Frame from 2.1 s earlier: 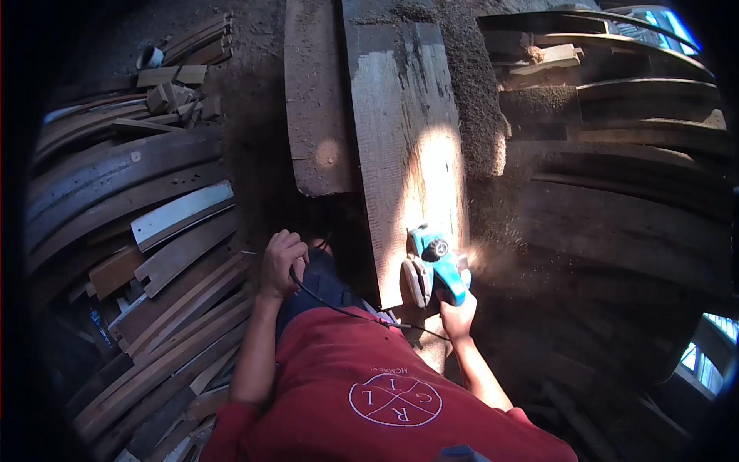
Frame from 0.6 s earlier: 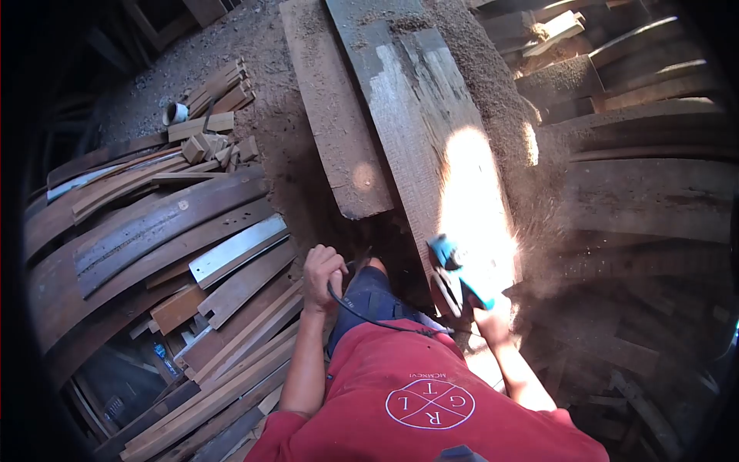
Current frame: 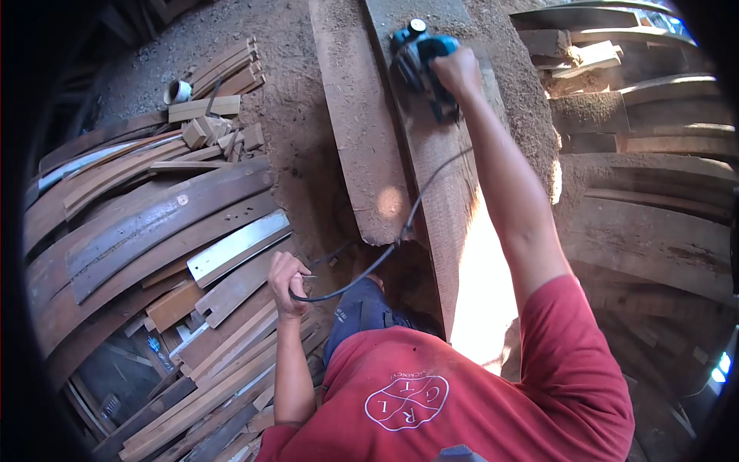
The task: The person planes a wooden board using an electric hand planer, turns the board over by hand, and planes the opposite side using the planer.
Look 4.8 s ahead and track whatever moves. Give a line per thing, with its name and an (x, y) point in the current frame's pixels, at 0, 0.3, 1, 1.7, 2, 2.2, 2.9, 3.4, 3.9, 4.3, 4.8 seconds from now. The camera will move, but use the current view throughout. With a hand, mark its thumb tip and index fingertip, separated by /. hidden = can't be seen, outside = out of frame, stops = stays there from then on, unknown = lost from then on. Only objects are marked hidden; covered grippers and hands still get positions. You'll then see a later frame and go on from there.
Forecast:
teal electric hand planer: (420, 67) (432, 96) (447, 303) (389, 50) (402, 85) (438, 236) (433, 226) (392, 64) (440, 210) (456, 322) (408, 110)
black power cord: (398, 240) (385, 259) (378, 377) (374, 246) (380, 271) (348, 363) (356, 359) (380, 248) (365, 348) (383, 380) (390, 294)
left hand: (303, 274)/(301, 275) (286, 289)/(287, 287) (347, 338)/(343, 334) (288, 290)/(291, 289) (288, 300)/(290, 297) (308, 313)/(308, 309) (315, 315)/(315, 312) (290, 276)/(293, 274) (303, 304)/(304, 300) (358, 336)/(351, 330) (305, 300)/(305, 298)
right hand: (441, 61)/(447, 59) (438, 86)/(449, 88) (450, 330)/(459, 321) (400, 36)/(414, 34) (410, 81)/(419, 72) (446, 255)/(454, 239) (443, 245)/(452, 227) (415, 39)/(419, 37) (454, 223)/(459, 211) (461, 348)/(469, 337) (421, 107)/(428, 98)

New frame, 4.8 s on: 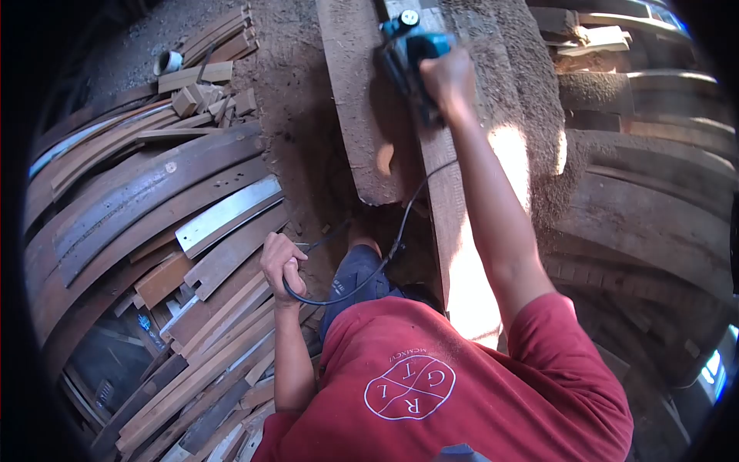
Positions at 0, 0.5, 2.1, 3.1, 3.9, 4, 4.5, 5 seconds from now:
teal electric hand planer: (413, 64) hidden hidden (457, 178) (443, 86) (463, 161) (473, 270) (444, 70)
black power cord: (390, 254) hidden hidden (389, 314) (405, 248) (382, 308) (416, 342) (428, 261)

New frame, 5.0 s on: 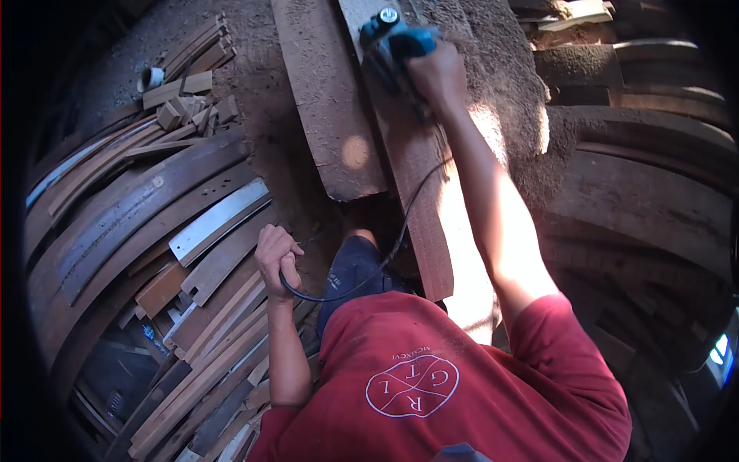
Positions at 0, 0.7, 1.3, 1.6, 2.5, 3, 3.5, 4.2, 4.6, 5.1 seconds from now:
teal electric hand planer: (395, 55) (445, 171) (454, 200) (406, 42) (487, 301) (434, 75) (432, 52) (496, 242) (449, 51) (462, 68)
black power cord: (390, 256) (361, 312) (389, 330) (393, 232) (393, 332) (401, 253) (389, 199) (426, 329) (416, 221) (414, 212)
left hand: (295, 255)/(291, 254) (299, 262)/(294, 259) (317, 285)/(310, 283) (288, 266)/(283, 265) (350, 291)/(340, 290) (298, 274)/(291, 271) (276, 247)/(271, 248) (360, 283)/(349, 282) (308, 247)/(300, 249) (295, 242)/(289, 246)
right hand: (417, 57)/(421, 50) (458, 188)/(466, 177) (469, 223)/(479, 210) (419, 35)/(434, 36) (489, 318)/(497, 309) (450, 71)/(460, 68) (451, 32)/(456, 30) (502, 264)/(508, 254) (464, 47)/(474, 43) (475, 65)/(485, 61)

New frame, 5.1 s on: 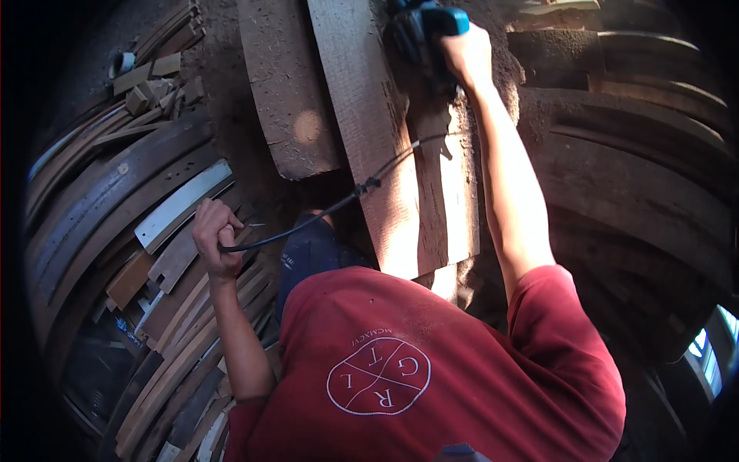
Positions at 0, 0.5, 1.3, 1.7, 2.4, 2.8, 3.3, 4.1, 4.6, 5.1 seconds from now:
teal electric hand planer: (424, 40) (470, 267) (424, 1) (463, 107) (466, 127) outside (471, 175) (444, 50) (423, 1) (460, 271)
black power cord: (360, 189) (390, 311) (362, 108) (401, 220) (404, 239) (360, 90) (392, 255) (382, 178) (341, 100) (387, 297)
left hand: (234, 224)/(231, 228) (333, 263)/(319, 263) (257, 193)/(246, 206) (285, 213)/(271, 220) (305, 218)/(287, 225) (262, 192)/(250, 203) (294, 225)/(284, 230) (267, 206)/(258, 217) (235, 204)/(233, 207) (305, 244)/(301, 243)
right hand: (438, 37)/(450, 33) (475, 291)/(483, 278) outside (479, 124)/(483, 109) (483, 151)/(487, 137) outside (480, 200)/(487, 187) (466, 56)/(469, 53) outside (464, 292)/(473, 280)

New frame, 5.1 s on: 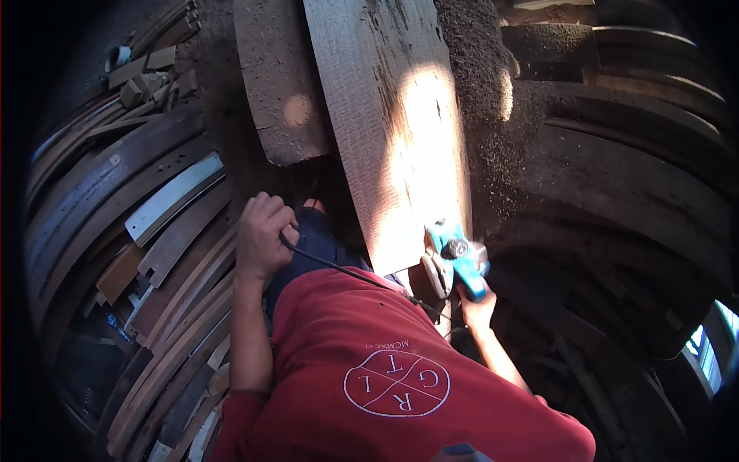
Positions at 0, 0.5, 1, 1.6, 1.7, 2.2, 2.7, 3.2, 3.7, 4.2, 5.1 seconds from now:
teal electric hand planer: (454, 261) (429, 97) outside (427, 281) (424, 279) (352, 26) (353, 17) (406, 295) (351, 78) outside (375, 245)
black power cord: (375, 283) (355, 234) (295, 75) (332, 296) (343, 306) (319, 211) (286, 135) (326, 314) (298, 262) (251, 111) (281, 304)
left hand: (290, 226)/(286, 226) (240, 213)/(238, 215) (206, 187)/(210, 190) (261, 243)/(265, 238) (281, 254)/(284, 249) (206, 227)/(215, 222) (169, 211)/(181, 201) (263, 260)/(267, 253) (206, 229)/(215, 221) (161, 211)/(173, 206) (237, 241)/(244, 231)
right hand: (458, 283)/(466, 270) (445, 117)/(452, 107) outside (431, 297)/(439, 286) (427, 306)/(436, 291) (368, 23)/(380, 18) outside (413, 316)/(421, 300) (367, 93)/(376, 82) outside (380, 281)/(385, 275)

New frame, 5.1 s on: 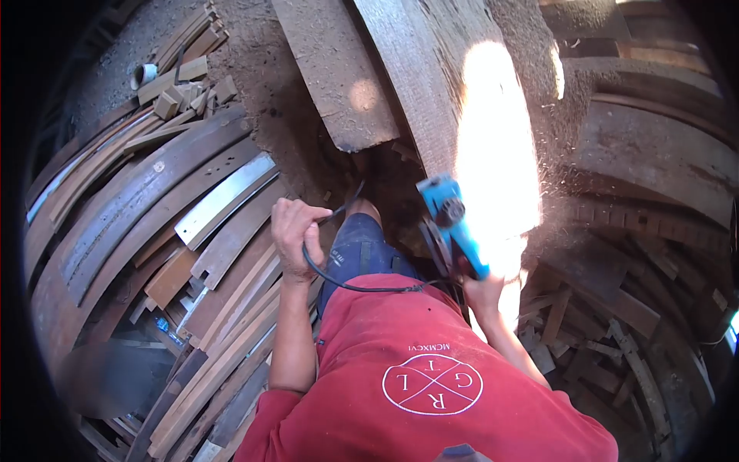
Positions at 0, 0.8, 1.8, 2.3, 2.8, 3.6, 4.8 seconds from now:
teal electric hand planer: (451, 228) hidden (383, 33) outside (457, 179) outside (443, 12)
black power cord: (369, 290) hidden (273, 165) (278, 35) (310, 188) (341, 40) (349, 133)

